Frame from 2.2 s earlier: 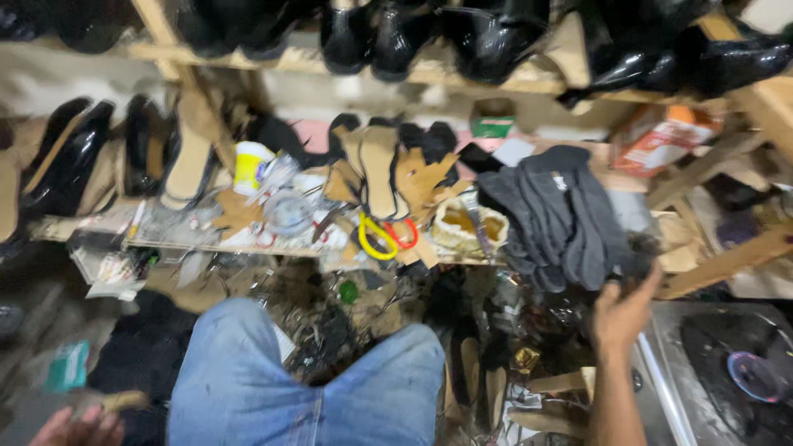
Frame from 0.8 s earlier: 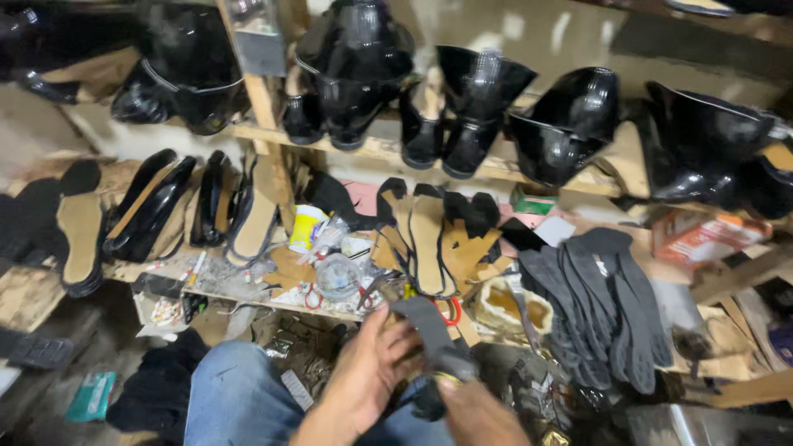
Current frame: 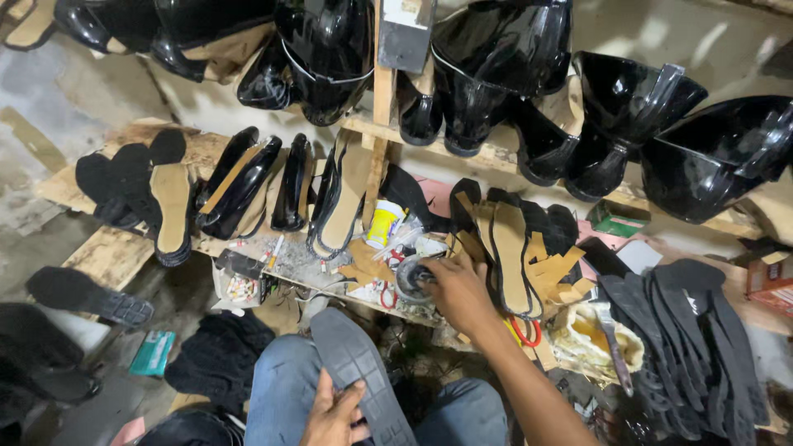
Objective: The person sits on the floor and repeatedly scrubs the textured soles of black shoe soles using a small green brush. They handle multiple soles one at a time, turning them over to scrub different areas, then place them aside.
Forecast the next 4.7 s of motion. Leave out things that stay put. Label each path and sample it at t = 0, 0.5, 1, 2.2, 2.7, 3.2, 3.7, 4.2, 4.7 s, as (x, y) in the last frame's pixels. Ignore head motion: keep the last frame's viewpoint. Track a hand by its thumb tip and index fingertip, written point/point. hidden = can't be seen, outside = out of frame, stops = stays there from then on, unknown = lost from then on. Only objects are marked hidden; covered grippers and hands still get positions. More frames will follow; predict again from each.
small black and green scrub brush: (418, 276) (431, 273) (414, 298) (431, 323) (423, 300) (435, 325) (418, 330) (409, 344) (445, 335)
black textured rubber sole: (362, 378) (369, 359) (405, 354) (377, 334) (395, 342) (378, 312) (337, 297) (320, 298) (394, 286)
left hand: (363, 384)/(343, 355) (361, 354)/(344, 321) (393, 346)/(377, 288) (369, 329)/(355, 283) (387, 346)/(379, 304) (390, 340)/(370, 295) (372, 336)/(350, 293) (356, 324)/(303, 302) (368, 335)/(334, 282)
right hand: (423, 288)/(421, 263) (428, 280)/(435, 265) (402, 313)/(406, 286) (418, 328)/(426, 302) (421, 321)/(420, 290) (426, 325)/(436, 305) (433, 354)/(405, 313) (418, 374)/(398, 330) (429, 343)/(438, 314)

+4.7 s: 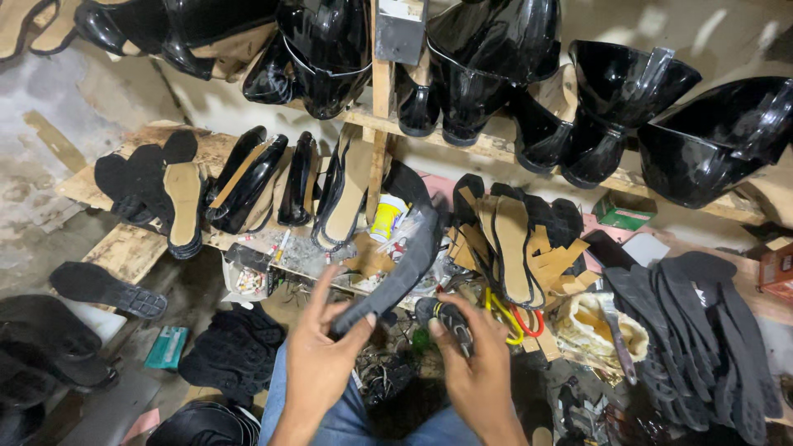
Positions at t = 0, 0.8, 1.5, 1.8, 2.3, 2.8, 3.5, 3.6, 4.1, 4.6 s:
small black and green scrub brush: (445, 322) (431, 324) (418, 326) (422, 321) (419, 334) (408, 337) (417, 287) (411, 290) (406, 341) (413, 327)
black textured rubber sole: (396, 278) (375, 335) (391, 338) (370, 320) (355, 303) (391, 326) (403, 346) (401, 345) (350, 304) (359, 307)
left hand: (371, 324)/(338, 273) (356, 309)/(344, 280) (380, 331)/(373, 294) (382, 341)/(350, 291) (359, 324)/(328, 281) (353, 331)/(389, 302) (392, 361)/(395, 321) (391, 361)/(394, 322) (336, 326)/(333, 288) (346, 333)/(350, 291)
right hand: (429, 331)/(438, 302) (431, 354)/(421, 306) (427, 343)/(409, 306) (413, 337)/(407, 302) (417, 352)/(412, 319) (404, 339)/(408, 308) (414, 306)/(415, 272) (425, 309)/(403, 273) (419, 367)/(401, 325) (404, 349)/(409, 310)

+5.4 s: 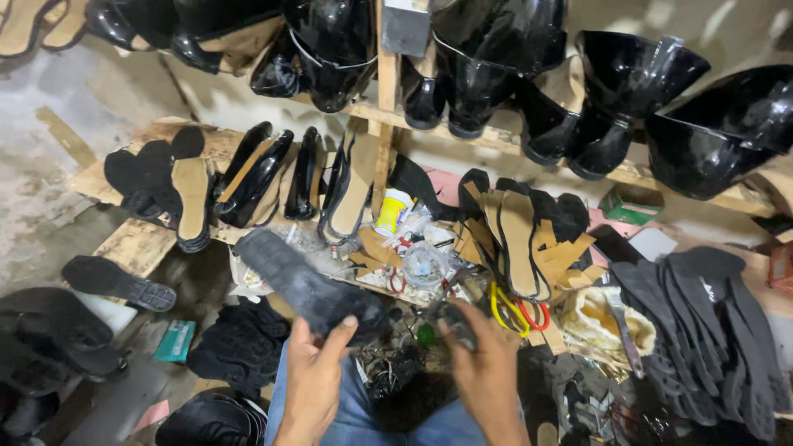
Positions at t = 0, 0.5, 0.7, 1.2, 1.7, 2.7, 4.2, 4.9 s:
small black and green scrub brush: (454, 325) (485, 313) (457, 314) (453, 299) (466, 316) outside (448, 279) (431, 305)
black textured rubber sole: (309, 286) (406, 344) (370, 330) (257, 334) (208, 416) hidden hidden hidden
black textured rubber sole: hidden hidden hidden hidden hidden (752, 339) (383, 339) (402, 350)
left hand: (352, 318)/(334, 291) (372, 336)/(384, 302) (374, 322)/(356, 290) (202, 354)/(186, 345) (195, 398)/(176, 408) (219, 312)/(190, 300) (383, 335)/(371, 300) (397, 352)/(390, 294)
right hand: (442, 333)/(451, 303) (476, 326)/(487, 295) (443, 348)/(462, 299) (439, 336)/(458, 283) (456, 345)/(475, 298) (773, 379)/outside (433, 279)/(437, 273) (414, 313)/(429, 284)

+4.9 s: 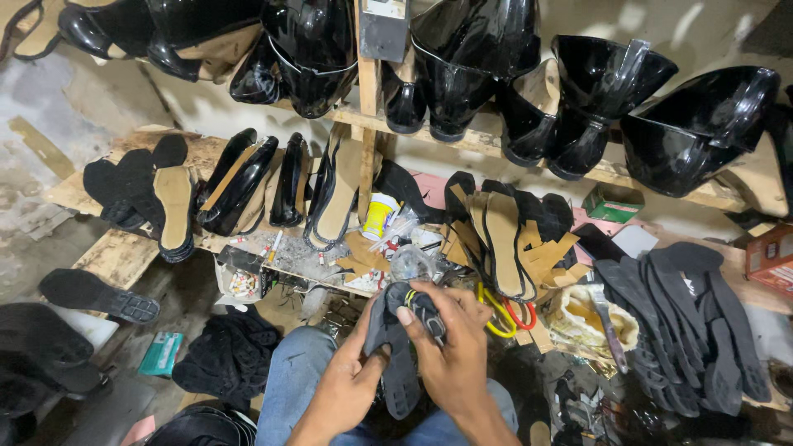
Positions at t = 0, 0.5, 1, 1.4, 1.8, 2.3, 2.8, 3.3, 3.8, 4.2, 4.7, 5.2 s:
small black and green scrub brush: (418, 308) (406, 342) (407, 355) (436, 331) (441, 320) (406, 355) (404, 355) (428, 350) (417, 338) (413, 343) (406, 338) (416, 321)
black textured rubber sole: (392, 354) (391, 367) (373, 356) (374, 330) (362, 314) (333, 310) (325, 312) (359, 280) (375, 366) (365, 361) (384, 361) (368, 351)
left hand: (387, 356)/(378, 298) (386, 365)/(366, 304) (359, 352)/(342, 298) (366, 328)/(357, 301) (377, 345)/(352, 308) (349, 336)/(338, 303) (344, 336)/(292, 309) (367, 351)/(329, 285) (372, 345)/(360, 307) (343, 323)/(328, 294) (381, 350)/(371, 312) (355, 317)/(356, 300)
right hand: (401, 317)/(415, 288) (394, 346)/(394, 303) (435, 373)/(394, 338) (428, 339)/(440, 317) (433, 319)/(446, 299) (406, 372)/(393, 335) (419, 381)/(392, 343) (413, 360)/(420, 329) (420, 368)/(410, 315) (404, 365)/(411, 320) (398, 352)/(404, 313) (392, 365)/(424, 300)

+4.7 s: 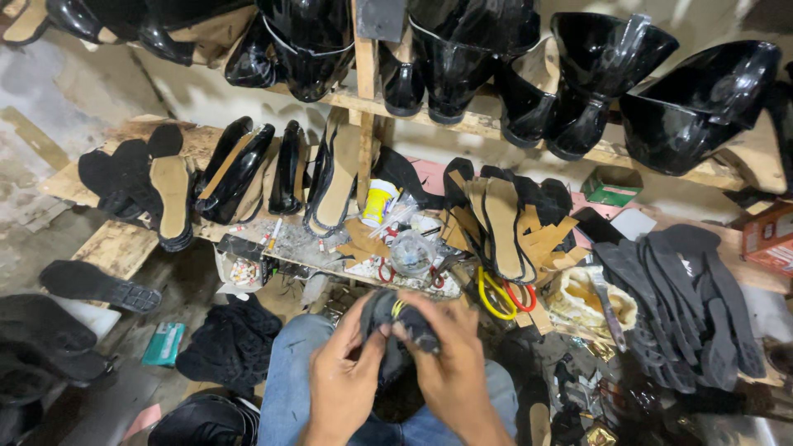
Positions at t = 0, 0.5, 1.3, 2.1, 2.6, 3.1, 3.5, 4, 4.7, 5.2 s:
small black and green scrub brush: (408, 321) (418, 305) (405, 318) (423, 331) (381, 348) (379, 367) (379, 311) (441, 321) (429, 291) (397, 324)
black textured rubber sole: (387, 344) (371, 335) (379, 343) (318, 313) (352, 312) (372, 338) (398, 359) (331, 311) (395, 362) (382, 350)
left hand: (383, 334)/(373, 297) (356, 302)/(357, 286) (370, 336)/(367, 313) (313, 312)/(287, 282) (326, 320)/(369, 296) (323, 328)/(369, 308) (340, 339)/(392, 324) (259, 320)/(320, 276) (397, 382)/(394, 318) (365, 351)/(369, 304)
right hand: (401, 335)/(406, 297) (395, 349)/(425, 284) (417, 340)/(391, 300) (413, 343)/(419, 311) (379, 363)/(383, 325) (401, 371)/(368, 343) (413, 328)/(375, 297) (436, 324)/(433, 304) (433, 307)/(428, 275) (416, 347)/(398, 307)

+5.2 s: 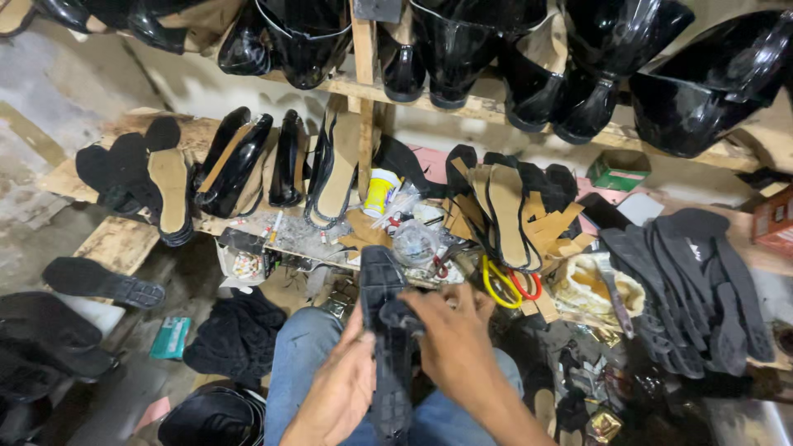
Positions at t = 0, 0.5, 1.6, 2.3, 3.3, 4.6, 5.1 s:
small black and green scrub brush: (401, 315) (439, 333) (452, 274) (432, 332) (418, 298) (490, 338) (667, 317)
black textured rubber sole: (387, 341) (382, 325) (419, 363) (356, 315) (329, 319) (222, 400) hidden
left hand: (370, 342)/(373, 295) (378, 341)/(364, 305) (403, 363)/(422, 338) (356, 313)/(336, 279) (355, 342)/(331, 305) (217, 392)/(201, 365) (229, 325)/(221, 323)
right hand: (421, 338)/(402, 298) (425, 335)/(426, 319) (448, 285)/(469, 254) (437, 332)/(423, 331) (409, 308)/(408, 278) (479, 345)/(480, 318) (639, 325)/(695, 298)

